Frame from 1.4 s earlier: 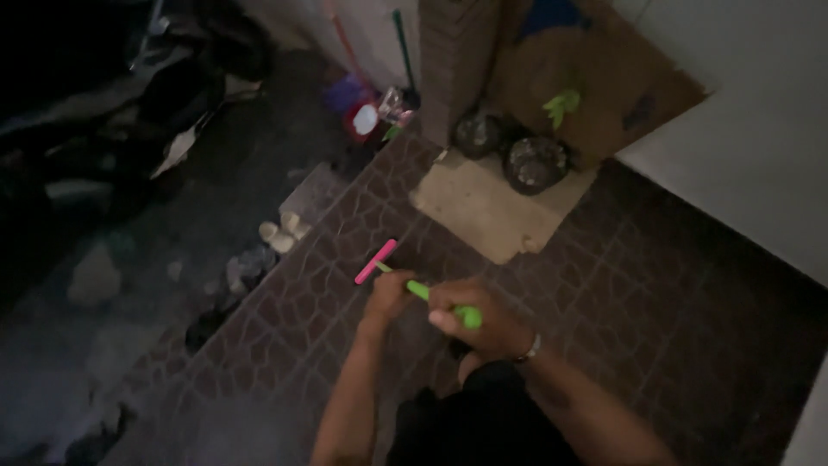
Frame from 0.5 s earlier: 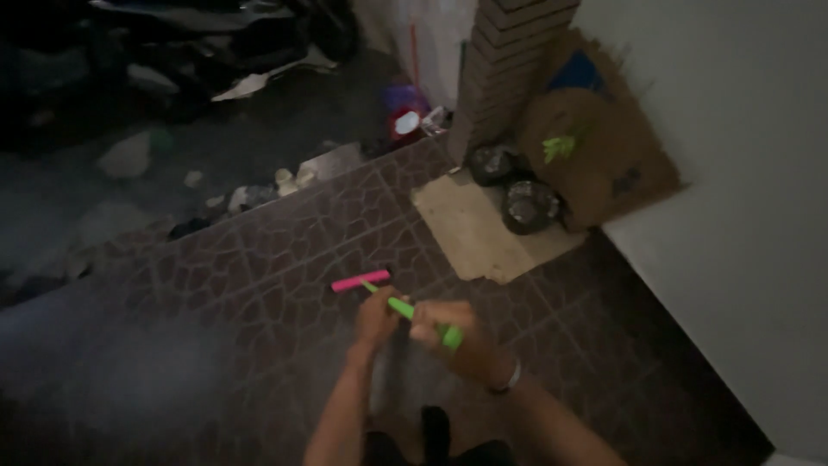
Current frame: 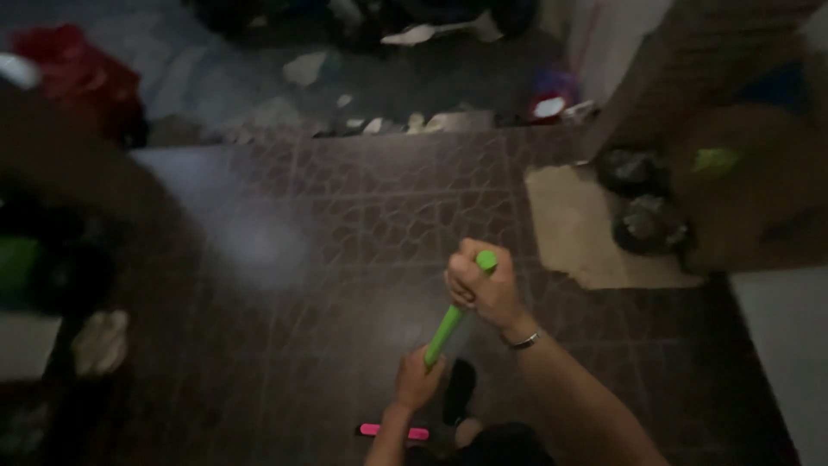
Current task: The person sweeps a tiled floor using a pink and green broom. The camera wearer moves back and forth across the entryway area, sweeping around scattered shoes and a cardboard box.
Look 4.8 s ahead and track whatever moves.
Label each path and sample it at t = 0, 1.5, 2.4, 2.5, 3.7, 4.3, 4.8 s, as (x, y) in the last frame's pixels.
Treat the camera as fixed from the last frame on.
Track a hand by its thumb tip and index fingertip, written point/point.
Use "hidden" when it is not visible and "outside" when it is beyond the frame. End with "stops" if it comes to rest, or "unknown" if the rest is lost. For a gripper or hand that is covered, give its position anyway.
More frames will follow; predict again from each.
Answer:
pink and green broom: (433, 349) (415, 301) (338, 274) (321, 261) (254, 74) (300, 37) (303, 17)
left hand: (443, 358)/(436, 354) (439, 283)/(435, 279) (356, 283)/(350, 279) (341, 269)/(337, 269) (289, 223)/(281, 219) (336, 121)/(339, 118) (281, 140)/(287, 141)
right hand: (456, 259)/(473, 277) (399, 308)/(432, 307) (337, 281)/(369, 272) (310, 263)/(340, 260) (266, 121)/(270, 117) outside/(301, 9) (304, 17)/(317, 32)

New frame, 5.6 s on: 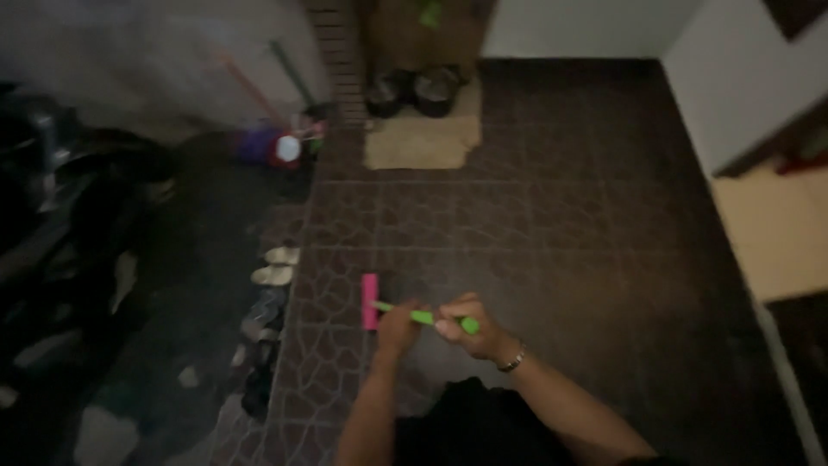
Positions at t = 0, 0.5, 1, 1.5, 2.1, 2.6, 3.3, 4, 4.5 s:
pink and green broom: (410, 313) (583, 300) (717, 248) (634, 167) outside outside outside (731, 124) (704, 187)
left hand: (419, 319)/(419, 314) (577, 325)/(573, 304) (691, 283)/(694, 276) (636, 200)/(650, 193) outside outside outside (636, 166)/(633, 176) (627, 223)/(628, 227)
right hand: (437, 330)/(458, 334) (717, 328)/(712, 346) (827, 238)/(819, 265) (781, 176)/(761, 187) outside outside outside outside/(795, 8) (769, 66)/(725, 76)

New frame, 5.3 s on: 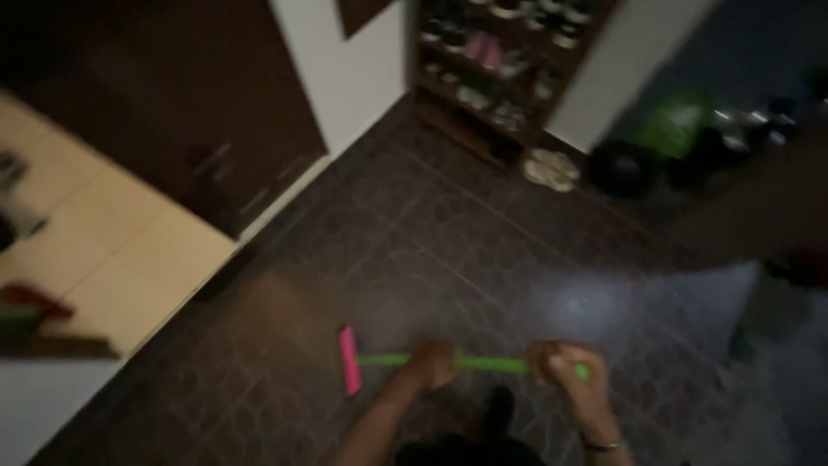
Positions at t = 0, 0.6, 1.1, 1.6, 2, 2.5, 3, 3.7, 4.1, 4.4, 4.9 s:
pink and green broom: (446, 361) (388, 261) (253, 266) outside outside outside outside outside outside outside outside
left hand: (461, 362)/(458, 350) (393, 268)/(392, 266) (280, 264)/(276, 260) (168, 446)/(163, 454) outside outside outside outside outside outside outside
right hand: (555, 357)/(562, 377) (430, 151)/(444, 173) (268, 192)/(297, 199) outside/(15, 430) outside unknown

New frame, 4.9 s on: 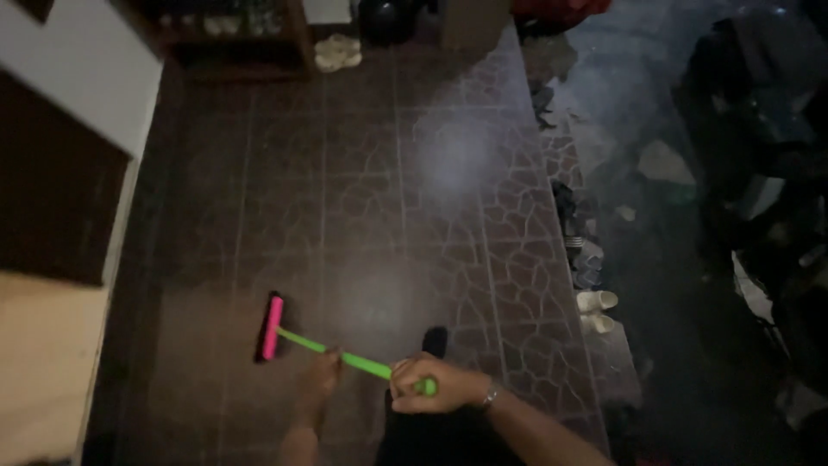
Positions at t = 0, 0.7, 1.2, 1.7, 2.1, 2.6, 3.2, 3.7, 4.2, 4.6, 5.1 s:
pink and green broom: (339, 356) (489, 135) (388, 119) (357, 71) outside (286, 84) (142, 126) (197, 349) outside outside outside
left hand: (341, 354)/(346, 339) (495, 167)/(490, 162) (394, 147)/(389, 149) (363, 111)/(360, 115) outside (295, 103)/(290, 110) (172, 167)/(161, 170) (221, 347)/(212, 361) outside outside outside
right hand: (391, 404)/(425, 390) (479, 106)/(497, 115) (439, 24)/(449, 39) outside outside outside/(239, 2) outside (43, 337)/(71, 309) outside outside outside

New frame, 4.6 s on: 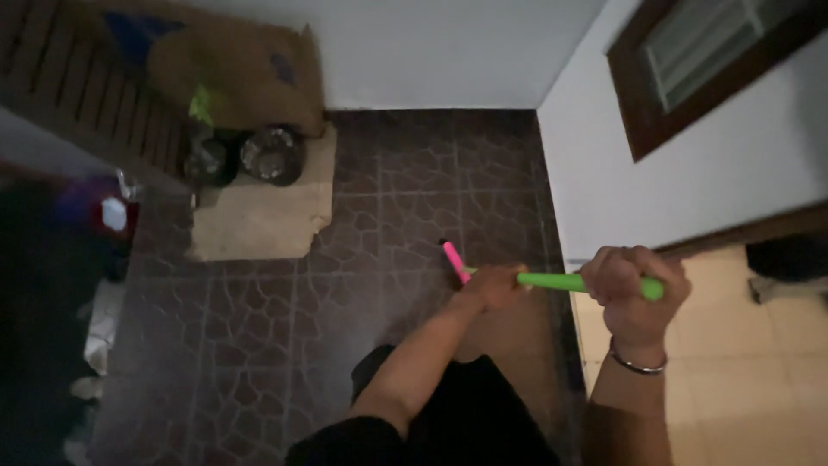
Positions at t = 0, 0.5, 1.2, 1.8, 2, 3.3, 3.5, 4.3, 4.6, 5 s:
pink and green broom: (520, 278) (340, 275) (396, 138) (654, 68) (641, 98) (366, 360) (276, 385) outside outside outside
left hand: (527, 288)/(522, 280) (344, 291)/(343, 289) (408, 186)/(416, 179) (501, 158)/(510, 149) (507, 155)/(514, 151) (346, 339)/(345, 378) (307, 341)/(294, 376) (279, 368)/(287, 429) outside outside
right hand: (629, 261)/(629, 295) (418, 225)/(415, 244) (401, 72)/(400, 102) (727, 42)/(701, 80) (675, 77)/(663, 102) (369, 355)/(333, 345) (284, 404)/(264, 386) (221, 417)/(202, 390) outside outside

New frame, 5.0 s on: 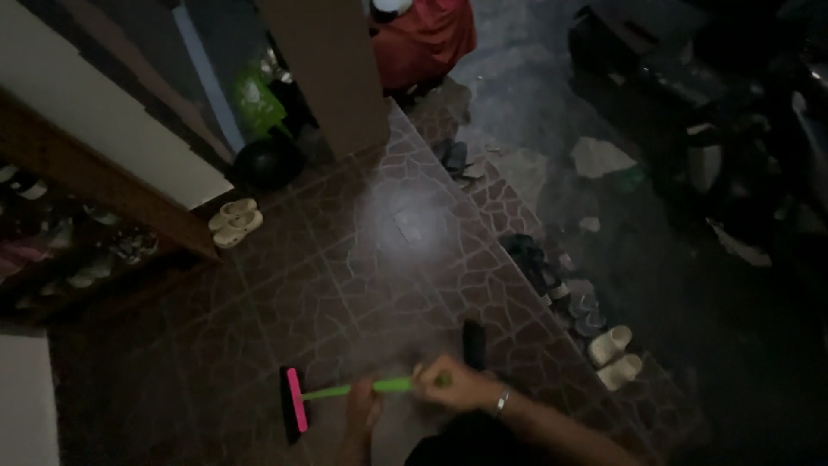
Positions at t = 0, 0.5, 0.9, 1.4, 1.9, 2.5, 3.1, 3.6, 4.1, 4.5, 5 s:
pink and green broom: (365, 387) (391, 286) (488, 246) (637, 325) outside outside outside hidden hidden hidden hidden
left hand: (381, 380)/(380, 372) (407, 297)/(405, 291) (495, 266)/(499, 273) (605, 350)/(613, 354) outside outside outside outside outside unknown
right hand: (418, 393)/(432, 394) (414, 280)/(432, 289) (500, 274)/(522, 287) (591, 300)/(591, 336) outside outside outside unknown

